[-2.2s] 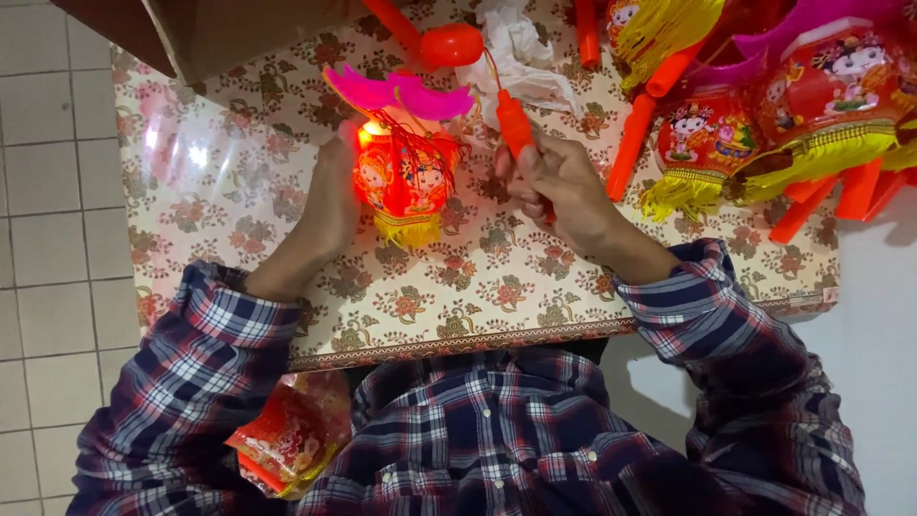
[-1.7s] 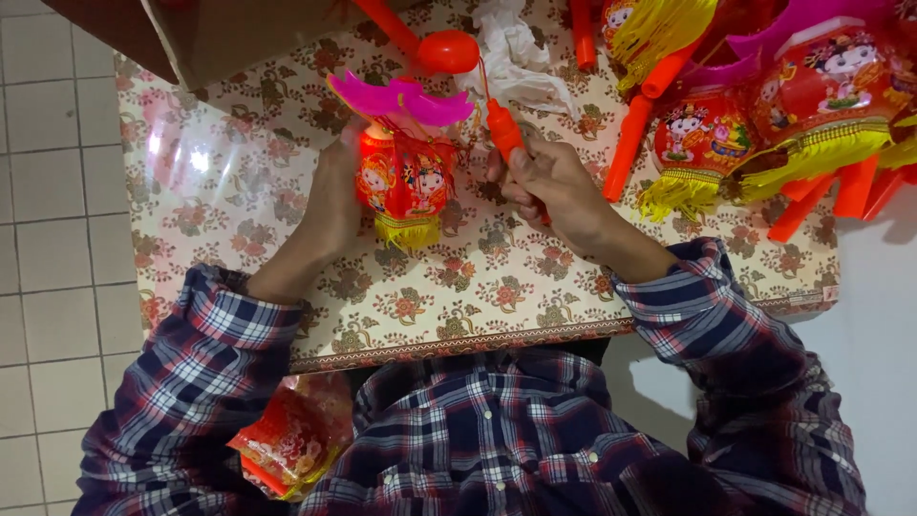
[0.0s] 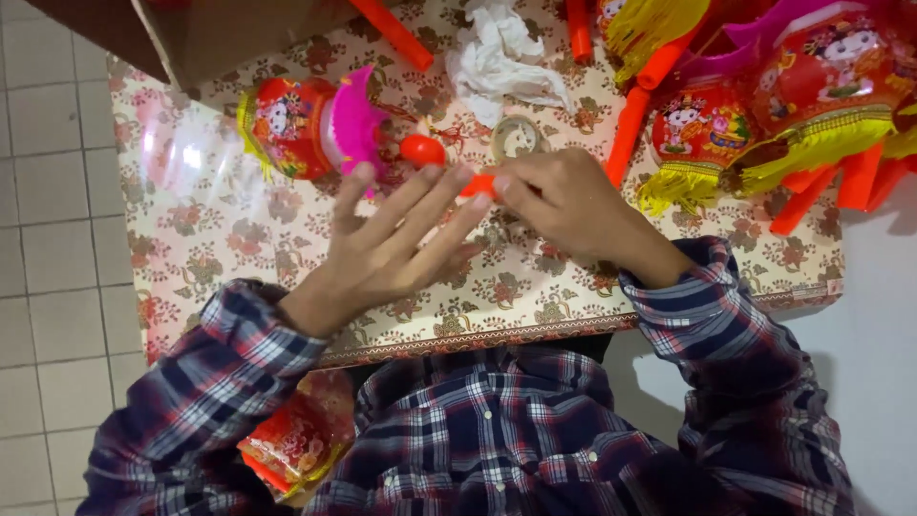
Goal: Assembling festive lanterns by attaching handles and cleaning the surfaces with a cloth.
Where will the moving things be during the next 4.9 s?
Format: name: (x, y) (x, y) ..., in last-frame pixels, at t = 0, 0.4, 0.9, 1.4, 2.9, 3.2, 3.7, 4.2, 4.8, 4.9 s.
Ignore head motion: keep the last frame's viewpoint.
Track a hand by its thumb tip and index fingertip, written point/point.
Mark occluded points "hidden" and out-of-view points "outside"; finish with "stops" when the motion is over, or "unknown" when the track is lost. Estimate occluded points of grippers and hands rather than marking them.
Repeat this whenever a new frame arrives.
orange-red lantern handle: (484, 185) (476, 216) (468, 212) (467, 209) (471, 213) (476, 210) (549, 128) (575, 108) (548, 112) (542, 117)
blue and white battery: hidden hidden hidden hidden hidden hidden (542, 117) (511, 151) (496, 144) (496, 144)
left hand: (487, 240)/(476, 195) (447, 199)/(444, 198) (451, 214)/(440, 196) (444, 209)/(445, 187) (457, 216)/(451, 192) (460, 222)/(453, 184) (434, 228)/(441, 209) (444, 230)/(441, 215) stops
right hand: (497, 179)/(514, 210) (471, 217)/(468, 201) (468, 231)/(468, 198) (471, 224)/(473, 198) (473, 215)/(461, 210) (462, 226)/(457, 208) (552, 122)/(519, 121) (546, 135)/(523, 129) (544, 116)/(533, 102) (545, 125)/(531, 102)

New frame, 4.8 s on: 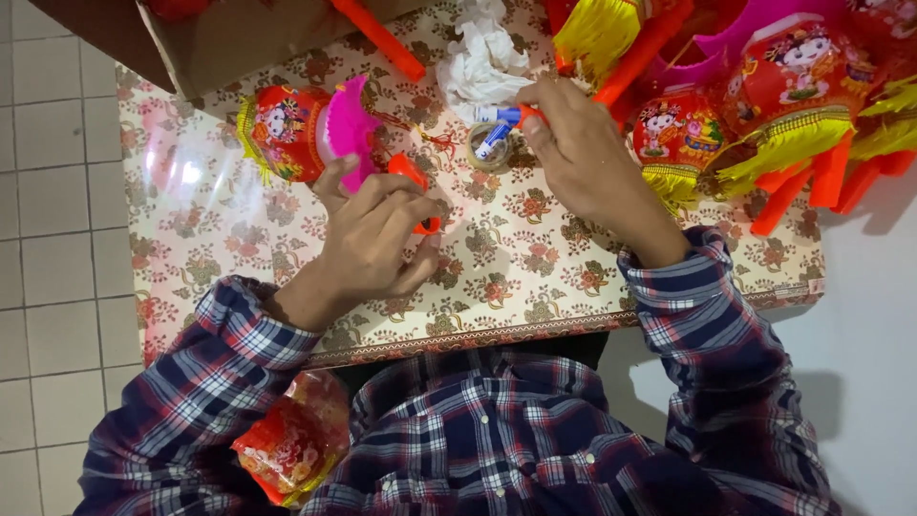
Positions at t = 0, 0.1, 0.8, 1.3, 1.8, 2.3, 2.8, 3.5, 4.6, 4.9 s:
orange-red lantern handle: (533, 115) (528, 120) (491, 221) (518, 168) (502, 172) (486, 223) (466, 196) (471, 196) (453, 211) (465, 208)
blue and white battery: (497, 113) (498, 126) (511, 126) (520, 126) (491, 127) (485, 140) stops
left hand: (437, 228)/(437, 213) (439, 229)/(437, 211) (439, 230)/(441, 209) (446, 218)/(437, 208) (454, 218)/(436, 211) (452, 228)/(450, 195) (446, 219)/(433, 190) (443, 217)/(435, 196) (449, 223)/(438, 200) (444, 219)/(428, 202)
right hand: (529, 118)/(519, 106) (530, 127)/(518, 107) (489, 241)/(471, 202) (542, 160)/(506, 138) (521, 159)/(480, 129) (486, 230)/(476, 217) (465, 207)/(472, 195) (463, 196)/(462, 162) (471, 217)/(455, 202) (459, 229)/(459, 189)

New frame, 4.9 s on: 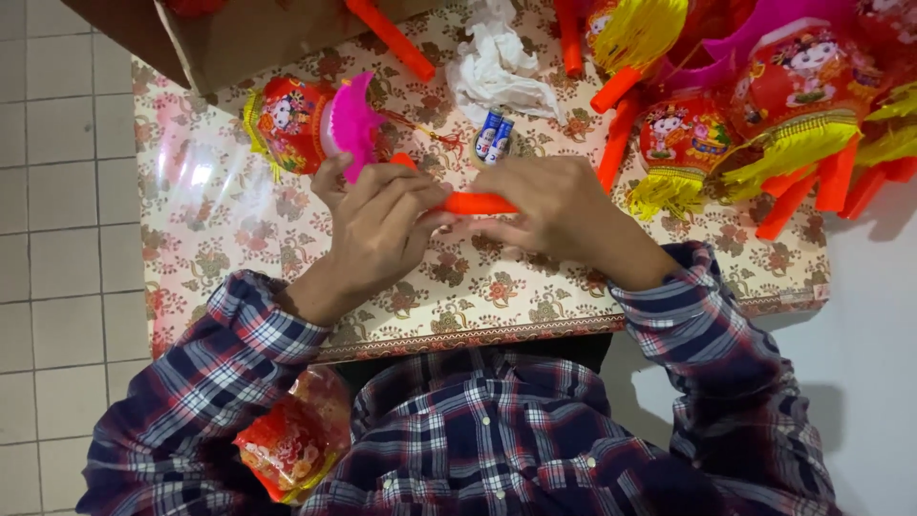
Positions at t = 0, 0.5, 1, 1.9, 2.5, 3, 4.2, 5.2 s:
red lantern with pink roof: (308, 125) (308, 125) (308, 125) (308, 125) (341, 131) (388, 151) (380, 132) (381, 119)
orange-red lantern handle: (479, 204) (483, 209) (501, 233) (476, 230) (501, 186) (460, 159) (373, 211) (359, 201)
white cloth: (496, 69) (496, 69) (496, 69) (496, 69) (496, 69) (496, 69) (419, 151) (427, 128)
left hand: (458, 213)/(442, 196) (470, 220)/(458, 201) (469, 236)/(468, 219) (341, 146)/(392, 125) (357, 179)/(335, 85) (311, 126)/(402, 109) (384, 167)/(391, 110) (365, 158)/(384, 101)
right hand: (472, 224)/(473, 185) (490, 198)/(478, 203) (487, 199)/(464, 232) (479, 243)/(480, 257) (508, 197)/(478, 195) (443, 188)/(441, 163) (416, 149)/(434, 117) (418, 159)/(432, 74)

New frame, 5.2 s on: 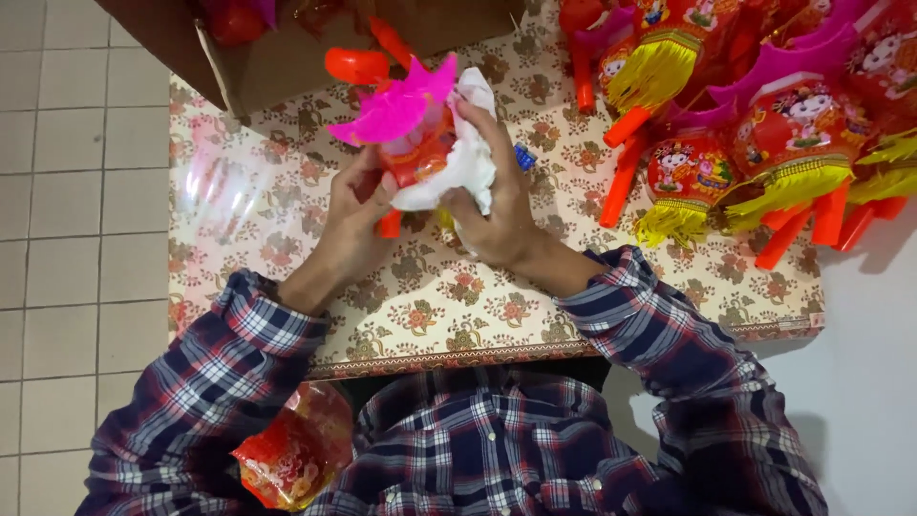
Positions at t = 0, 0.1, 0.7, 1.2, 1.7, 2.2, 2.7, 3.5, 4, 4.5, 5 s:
red lantern with pink roof: (415, 148) (409, 149) (423, 173) (412, 160) (417, 163) (377, 133) (412, 158) (442, 177) (466, 211) (452, 168) (417, 147)
orange-red lantern handle: (390, 222) (395, 228) (401, 213) (379, 217) (399, 235) (370, 188) (337, 135) (376, 140) (414, 172) (380, 144) (352, 138)
white cloth: (461, 158) (456, 156) (486, 164) (475, 164) (486, 166) (518, 146) (482, 170) (507, 153) (509, 153) (541, 102) (450, 195)
left hand: (401, 183)/(414, 130) (404, 191)/(414, 133) (435, 226)/(429, 191) (404, 198)/(405, 173) (437, 217)/(417, 221) (394, 163)/(376, 163) (421, 174)/(370, 118) (443, 191)/(428, 156) (448, 218)/(448, 182) (445, 195)/(427, 152) (413, 178)/(403, 142)
right hand: (445, 184)/(463, 109) (439, 189)/(452, 131) (456, 174)/(453, 150) (469, 197)/(465, 136) (468, 183)/(468, 109) (523, 171)/(530, 113) (449, 166)/(492, 88) (503, 157)/(492, 102) (477, 166)/(486, 135) (516, 108)/(544, 50) (442, 190)/(443, 176)

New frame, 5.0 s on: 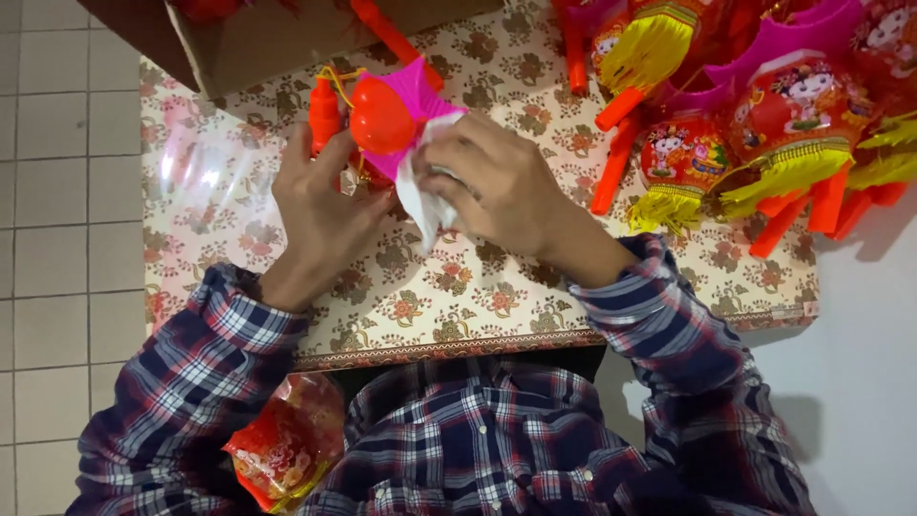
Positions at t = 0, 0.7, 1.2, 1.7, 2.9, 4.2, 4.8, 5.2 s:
red lantern with pink roof: (394, 132) (386, 136) (413, 156) (257, 76) (631, 79) outside outside outside
orange-red lantern handle: (325, 122) (338, 130) (380, 154) (265, 166) (495, 87) (686, 29) (705, 7) (705, 7)
white cloth: (427, 183) (449, 178) (479, 139) (427, 135) (369, 171) stops
left hand: (392, 165)/(379, 126) (378, 162)/(364, 135) (405, 173)/(403, 162) (225, 114)/(222, 60) (503, 82)/(508, 45) outside outside (583, 112)/(583, 82)
right hand: (420, 178)/(422, 162) (433, 162)/(455, 155) (451, 131)/(478, 114) (471, 123)/(482, 98) (620, 118)/(711, 23) outside (793, 4)/outside (582, 142)/(590, 130)

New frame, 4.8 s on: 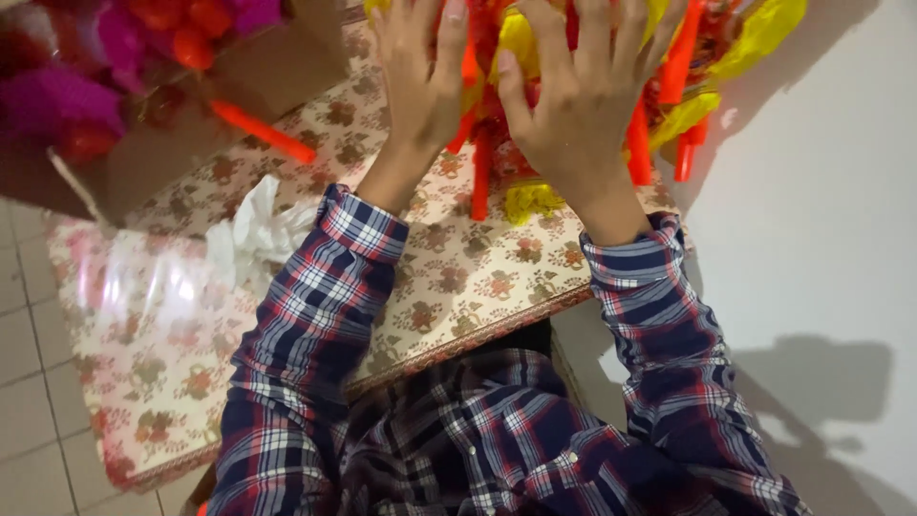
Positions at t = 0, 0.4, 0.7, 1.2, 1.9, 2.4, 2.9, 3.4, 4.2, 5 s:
red lantern with pink roof: (60, 112) (60, 112) (60, 112) (60, 112) (102, 112) (48, 185) outside (131, 233) (153, 230) (153, 230)
orange-red lantern handle: hidden hidden hidden hidden hidden (228, 329) (333, 226) (344, 217) (366, 217) (362, 219)
left hand: (454, 13)/outside (406, 149)/(398, 126) (261, 168)/(251, 178) (150, 91)/(136, 67) (83, 121)/(77, 120) outside outside (118, 255)/(117, 254) (353, 231)/(322, 225) (343, 230)/(328, 212)
right hand: (511, 37)/outside (417, 171)/(421, 159) (318, 189)/(312, 161) (267, 173)/(273, 137) (282, 148)/(285, 111) (270, 287)/(224, 268) (337, 258)/(331, 217) (355, 214)/(354, 205) (374, 217)/(375, 206) (372, 228)/(361, 208)

